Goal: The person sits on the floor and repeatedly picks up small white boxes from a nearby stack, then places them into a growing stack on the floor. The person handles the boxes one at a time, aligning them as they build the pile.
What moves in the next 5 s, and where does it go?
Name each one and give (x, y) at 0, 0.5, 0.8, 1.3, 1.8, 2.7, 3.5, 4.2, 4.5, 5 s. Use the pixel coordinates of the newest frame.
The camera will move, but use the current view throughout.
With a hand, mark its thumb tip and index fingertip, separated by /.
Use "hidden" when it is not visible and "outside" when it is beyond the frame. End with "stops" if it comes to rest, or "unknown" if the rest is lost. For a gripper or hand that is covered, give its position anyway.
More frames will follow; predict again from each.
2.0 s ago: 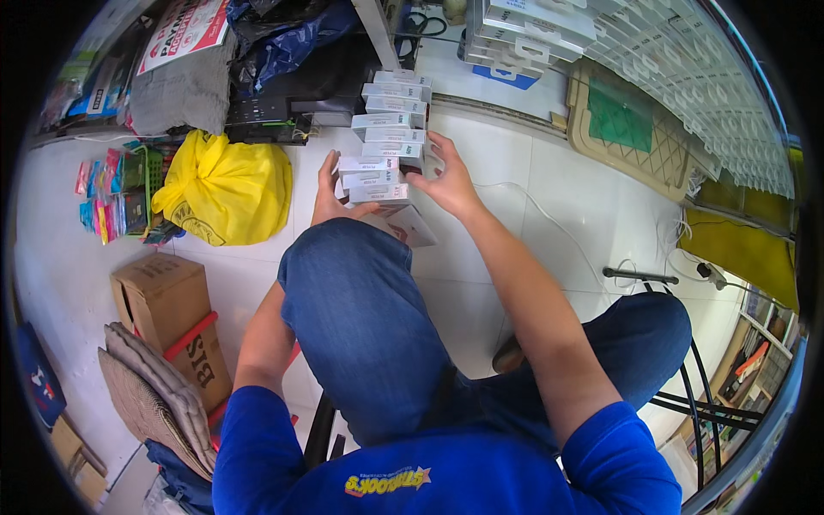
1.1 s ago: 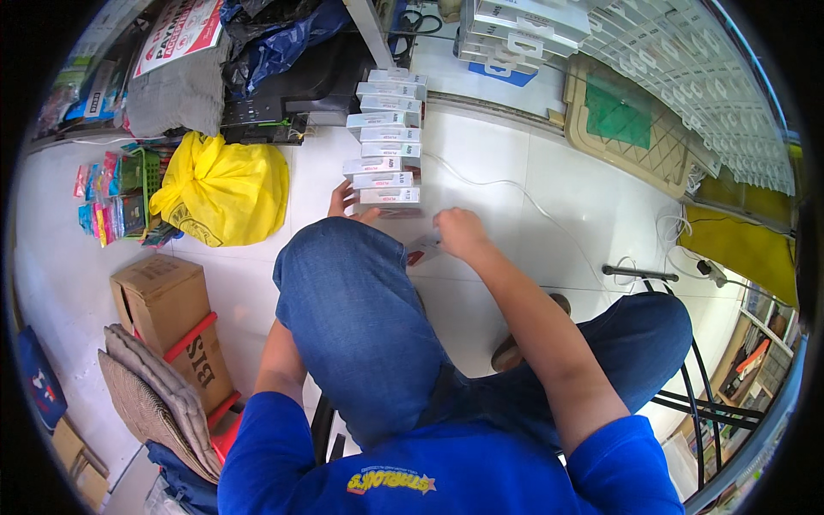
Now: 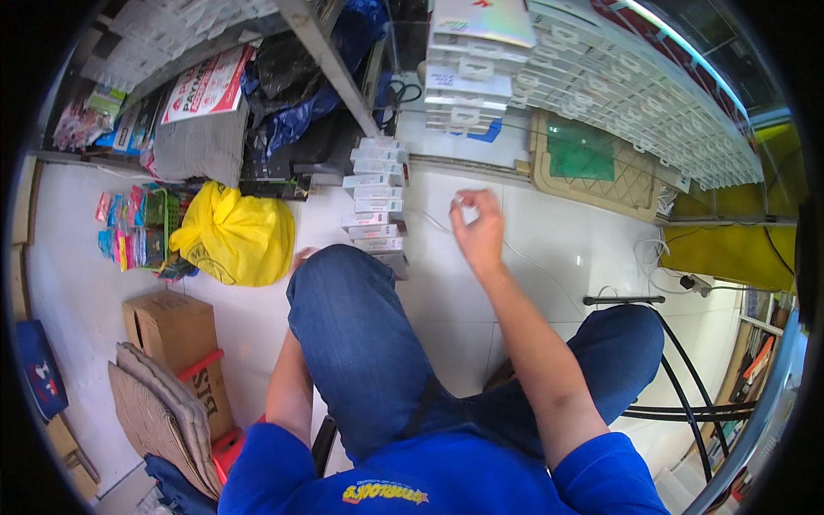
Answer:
stack of white boxes: (471, 80) (460, 67) (443, 85) (444, 93) (463, 140) (468, 286) (461, 260) (464, 257) (463, 249) (464, 260)
flat white and red packet: (482, 15) outside outside outside (452, 56) hidden (445, 187) (444, 159) (384, 263) (385, 286)
left hand: (301, 251)/(299, 248) (415, 110)/(445, 122) (396, 144)/(426, 141) (388, 157)/(418, 140) (410, 152)/(434, 149) (440, 296)/(468, 295) (423, 295)/(442, 292) (428, 294)/(445, 294) (433, 295)/(447, 295) (448, 299)/(453, 297)
right hand: (457, 202)/(461, 196) (487, 22)/(480, 9) (484, 30)/(478, 16) (469, 33)/outside (472, 82)/(465, 35) (467, 204)/(450, 203) (454, 199)/(455, 195) (447, 164)/(448, 158) (378, 258)/(381, 251) (386, 274)/(384, 268)

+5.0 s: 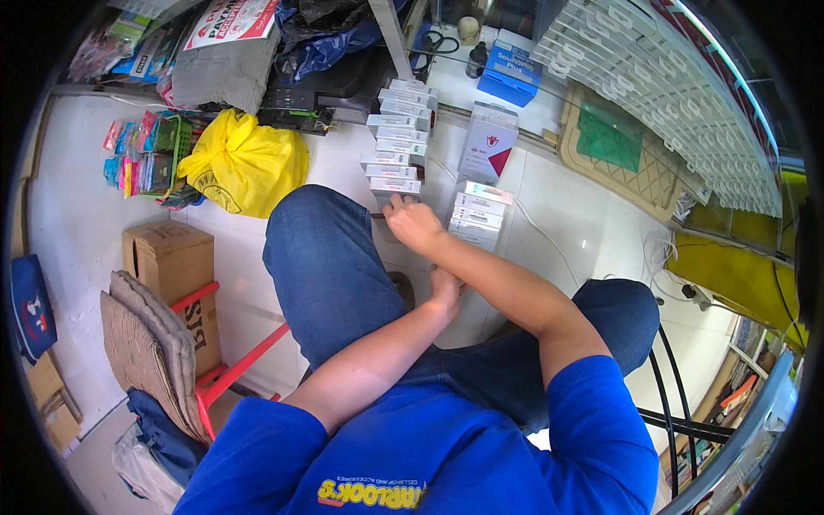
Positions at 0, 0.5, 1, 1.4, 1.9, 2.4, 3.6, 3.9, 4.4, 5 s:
stack of white boxes: (478, 216) (477, 221) (476, 223) (462, 230) (476, 243) stops
flat white and red packet: (386, 203) (386, 203) (395, 206) (445, 177) (656, 143) (521, 207) (456, 167) (465, 168) (469, 135) (472, 128)
flat white and red packet: (393, 232) (399, 238) (386, 225) (452, 168) (677, 141) (529, 197) (469, 155) (477, 160) (479, 126) (482, 119)
left hand: (456, 253)/(461, 252) (455, 258)/(461, 253) (466, 284)/(476, 278) (443, 236)/(435, 236) (584, 111)/(539, 21) (525, 160)/(545, 160) (435, 137)/(454, 133) (437, 142)/(459, 137) (438, 102)/(457, 99) (440, 102)/(459, 99)
right hand: (397, 219)/(396, 212) (413, 234)/(420, 219) (392, 231)/(400, 224) (474, 153)/(481, 141) (710, 108)/(695, 82) (564, 172)/(570, 161) outside (621, 13)/outside (636, 24)/(639, 2) (638, 21)/(635, 13)

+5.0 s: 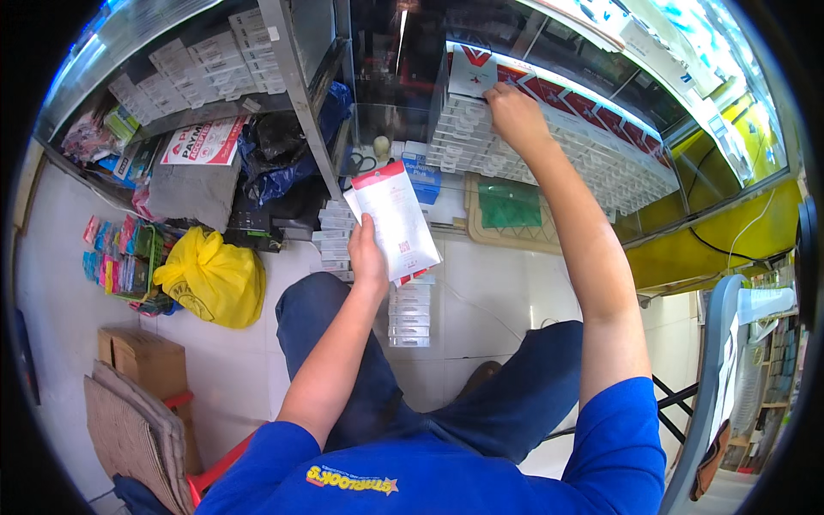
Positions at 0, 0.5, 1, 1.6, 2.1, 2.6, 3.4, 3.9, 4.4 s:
flat white and red packet: (389, 229) (406, 223) (424, 253) (434, 209) (418, 203) (408, 187) (421, 219) (415, 278) hidden
flat white and red packet: (395, 221) (414, 213) (437, 225) (471, 184) (474, 181) (475, 241) (458, 205) (416, 280) hidden
flat white and red packet: (472, 73) (468, 218) (463, 284) (468, 244) (485, 226) (442, 208) (480, 231) (418, 281) hidden
left hand: (363, 214)/(377, 209) (387, 219)/(397, 214) (424, 241)/(431, 234) (431, 205)/(444, 206) (397, 203)/(414, 204) (407, 206)/(417, 197) (422, 215)/(427, 211) (401, 212)/(410, 201) (411, 206)/(416, 195)
right hand: (494, 107)/(492, 100) (475, 221)/(486, 223) (444, 243)/(451, 223) (473, 215)/(487, 222) (500, 194)/(499, 198) (449, 248)/(439, 225) (484, 200)/(484, 201) (409, 242)/(425, 218) (691, 362)/(735, 322)

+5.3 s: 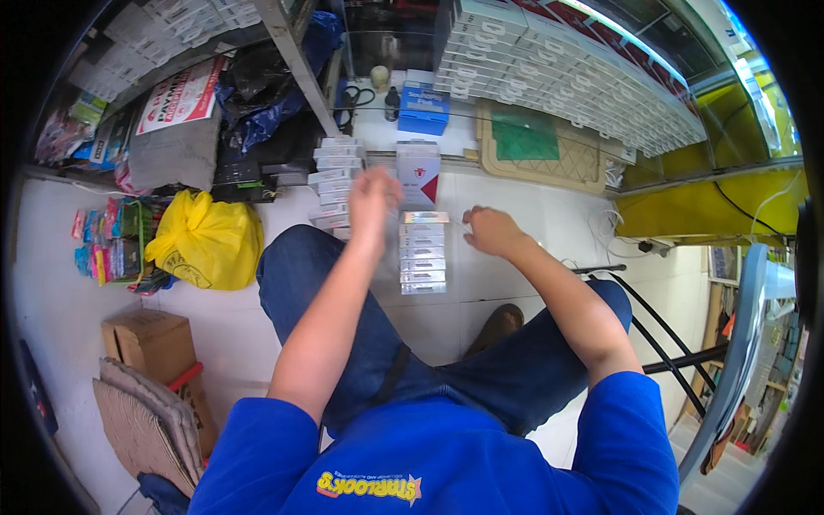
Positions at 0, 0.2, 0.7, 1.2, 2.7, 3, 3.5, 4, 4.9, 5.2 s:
stack of white boxes: (424, 254) (424, 254) (424, 254) (424, 254) (424, 254) (424, 254) (422, 238) (424, 244) (454, 211) (470, 222)
small bunch of white boxes with red corner: (417, 174) (417, 174) (417, 174) (417, 174) (417, 174) (417, 174) (418, 192) (412, 200) (498, 180) (523, 218)
left hand: (386, 176)/(392, 178) (438, 292)/(437, 291) (428, 331)/(419, 321) (423, 319)/(413, 314) (400, 270)/(405, 277) (411, 278)/(417, 289) (396, 270)/(420, 275) (400, 269)/(422, 266) (431, 232)/(411, 229) (438, 225)/(405, 213)
right hand: (470, 238)/(469, 224) (458, 214)/(454, 202) (478, 206)/(466, 192) (497, 182)/(481, 174) (473, 189)/(462, 183) (424, 164)/(423, 133) (411, 206)/(421, 189) (408, 214)/(413, 202) (487, 188)/(506, 180) (514, 220)/(533, 218)

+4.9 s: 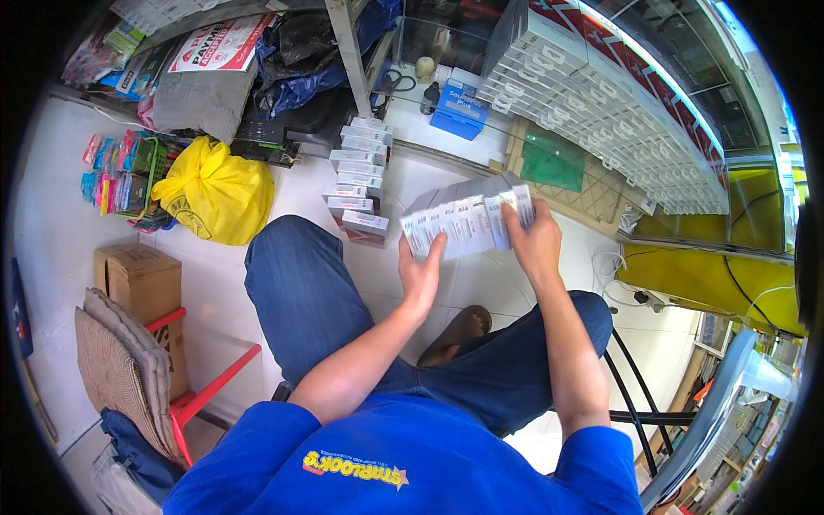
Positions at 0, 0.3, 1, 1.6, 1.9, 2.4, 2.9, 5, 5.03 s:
stack of white boxes: (467, 221) (480, 236) (417, 205) (416, 198) (411, 196) (404, 188) (406, 188) (477, 169) (477, 169)
small bunch of white boxes with red corner: (518, 203) (532, 246) hidden hidden hidden hidden hidden hidden hidden
left hand: (440, 236)/(421, 227) (448, 231)/(418, 211) (443, 175)/(445, 156) (406, 245)/(393, 249) (411, 238)/(389, 234) (405, 229)/(391, 230) (403, 233)/(374, 230) (497, 106)/(495, 107) (497, 106)/(496, 107)
right hand: (505, 208)/(525, 204) (524, 245)/(542, 247) (409, 246)/(433, 251) (438, 222)/(450, 217) (436, 154)/(441, 160) (452, 190)/(443, 199) (433, 213)/(421, 222) (552, 65)/(555, 32) (552, 66)/(555, 32)

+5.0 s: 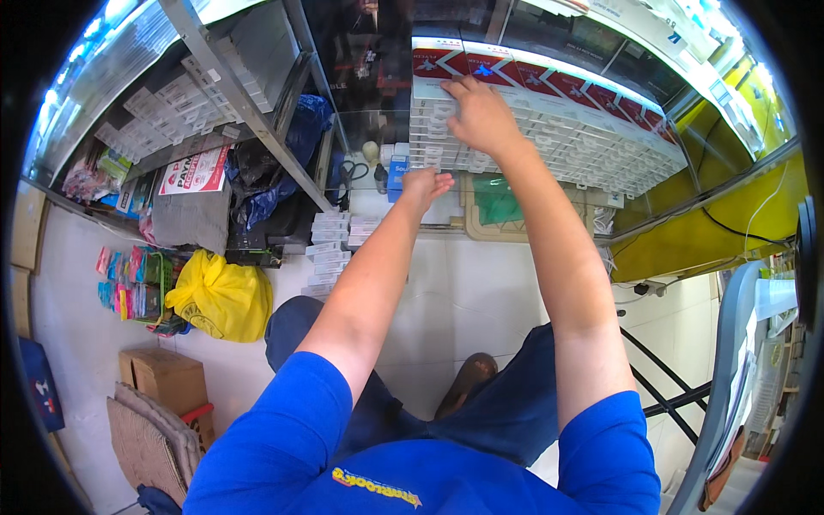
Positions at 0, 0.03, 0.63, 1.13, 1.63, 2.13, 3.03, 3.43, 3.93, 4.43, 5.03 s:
stack of red and white boxes: (438, 126) (438, 125) (431, 172) (436, 161) (438, 170) (410, 227) (445, 283) (439, 264) (435, 265) (430, 265) (426, 263)
left hand: (434, 168)/(436, 169) (435, 167)/(437, 168) (420, 241)/(423, 244) (413, 232)/(422, 233) (397, 213)/(412, 194) (349, 226)/(371, 218) (456, 238)/(444, 229) (420, 339)/(408, 341) (437, 328)/(423, 320) stops
right hand: (454, 116)/(447, 84) (454, 116)/(446, 85) (428, 200)/(433, 152) (434, 130)/(441, 98) (434, 109)/(444, 94) (431, 177)/(424, 134) (474, 319)/(463, 317) (463, 297)/(461, 303) (450, 292)/(431, 297) (454, 269)/(441, 272) (458, 250)/(465, 253)

